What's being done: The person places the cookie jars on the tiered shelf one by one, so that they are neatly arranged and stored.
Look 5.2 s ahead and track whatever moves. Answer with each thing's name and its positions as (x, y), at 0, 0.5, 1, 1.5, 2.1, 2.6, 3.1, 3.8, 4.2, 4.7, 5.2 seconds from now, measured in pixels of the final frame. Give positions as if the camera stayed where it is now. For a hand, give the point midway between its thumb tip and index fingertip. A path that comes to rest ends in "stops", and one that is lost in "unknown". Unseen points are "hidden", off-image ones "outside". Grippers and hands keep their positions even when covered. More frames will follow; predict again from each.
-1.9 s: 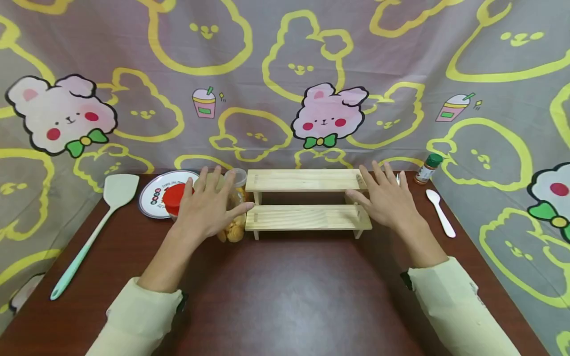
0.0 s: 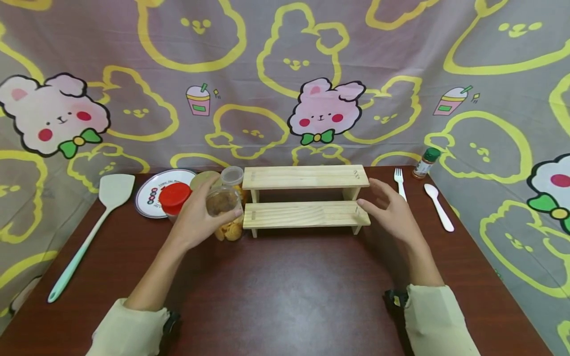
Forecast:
large clear cookie jar: (226, 214) (226, 213) (225, 213) (225, 213) (224, 214) (222, 210) (217, 203) (233, 182) (249, 175) (272, 169) (295, 158)
left hand: (230, 192) (225, 196) (221, 197) (221, 200) (220, 202) (219, 199) (214, 190) (229, 165) (248, 160) (273, 153) (299, 142)
right hand: (364, 190) (367, 200) (364, 205) stops

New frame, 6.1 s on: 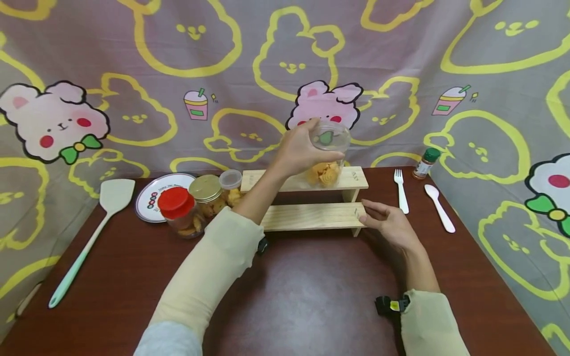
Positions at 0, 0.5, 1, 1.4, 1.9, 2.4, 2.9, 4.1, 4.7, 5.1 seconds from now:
large clear cookie jar: (327, 155) (343, 152) (350, 155) stops
left hand: (331, 136) (350, 133) (358, 138) (355, 135) (355, 133) (348, 133) (328, 138) (239, 159) (198, 170) (186, 180)

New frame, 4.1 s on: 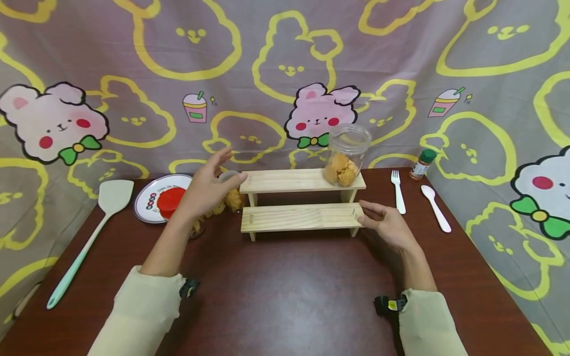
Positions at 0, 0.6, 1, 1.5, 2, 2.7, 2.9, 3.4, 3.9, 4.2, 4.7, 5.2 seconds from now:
red-lidded cookie jar: (177, 211) (177, 211) (177, 211) (177, 211) (183, 215) (182, 215) (185, 213) (194, 208) (208, 203) (217, 195) (235, 176) (255, 165)
left hand: (239, 160) (198, 171) (186, 181) (178, 189) (176, 197) (174, 200) (176, 198) (184, 191) (200, 184) (209, 176) (229, 156) (252, 144)

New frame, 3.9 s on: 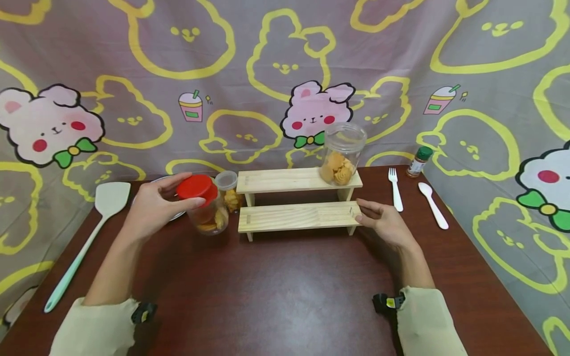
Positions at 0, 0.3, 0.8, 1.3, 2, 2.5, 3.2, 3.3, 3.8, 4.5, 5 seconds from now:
red-lidded cookie jar: (203, 204) (211, 196) (229, 176) (250, 165) (262, 158) stops
left hand: (195, 185) (204, 177) (223, 156) (246, 144) (263, 135) (267, 133) (263, 133) (262, 133) (244, 144) (227, 161) (224, 177)

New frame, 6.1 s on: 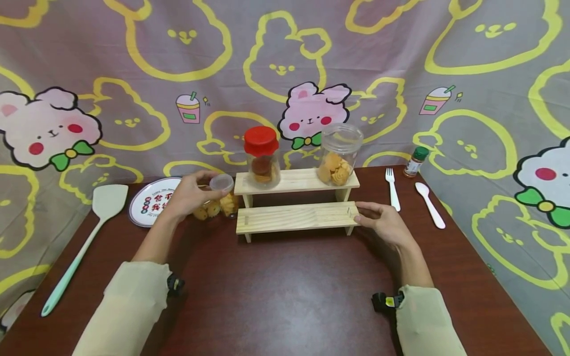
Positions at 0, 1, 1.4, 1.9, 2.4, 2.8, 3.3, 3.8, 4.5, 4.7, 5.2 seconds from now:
small slim cookie jar with translucent lid: (225, 195) (224, 193) (244, 194) (269, 198) (298, 198) (316, 195) (333, 195) stops
left hand: (222, 185) (221, 178) (240, 178) (269, 184) (298, 184) (319, 181) (337, 182) (339, 181) (339, 180) (338, 180) (328, 181)

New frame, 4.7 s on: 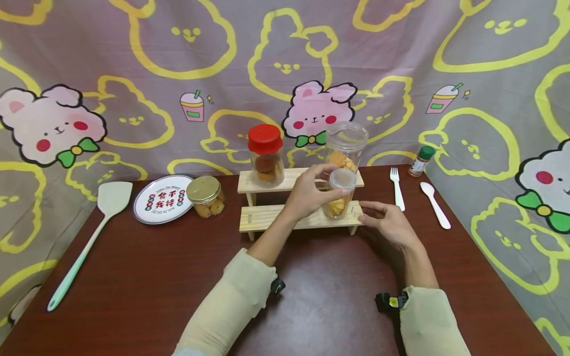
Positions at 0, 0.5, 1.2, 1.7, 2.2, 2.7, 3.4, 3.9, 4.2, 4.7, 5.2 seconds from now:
left hand: (343, 180) (332, 181) (305, 188) (279, 193) (233, 183) (205, 180) (197, 185) stops

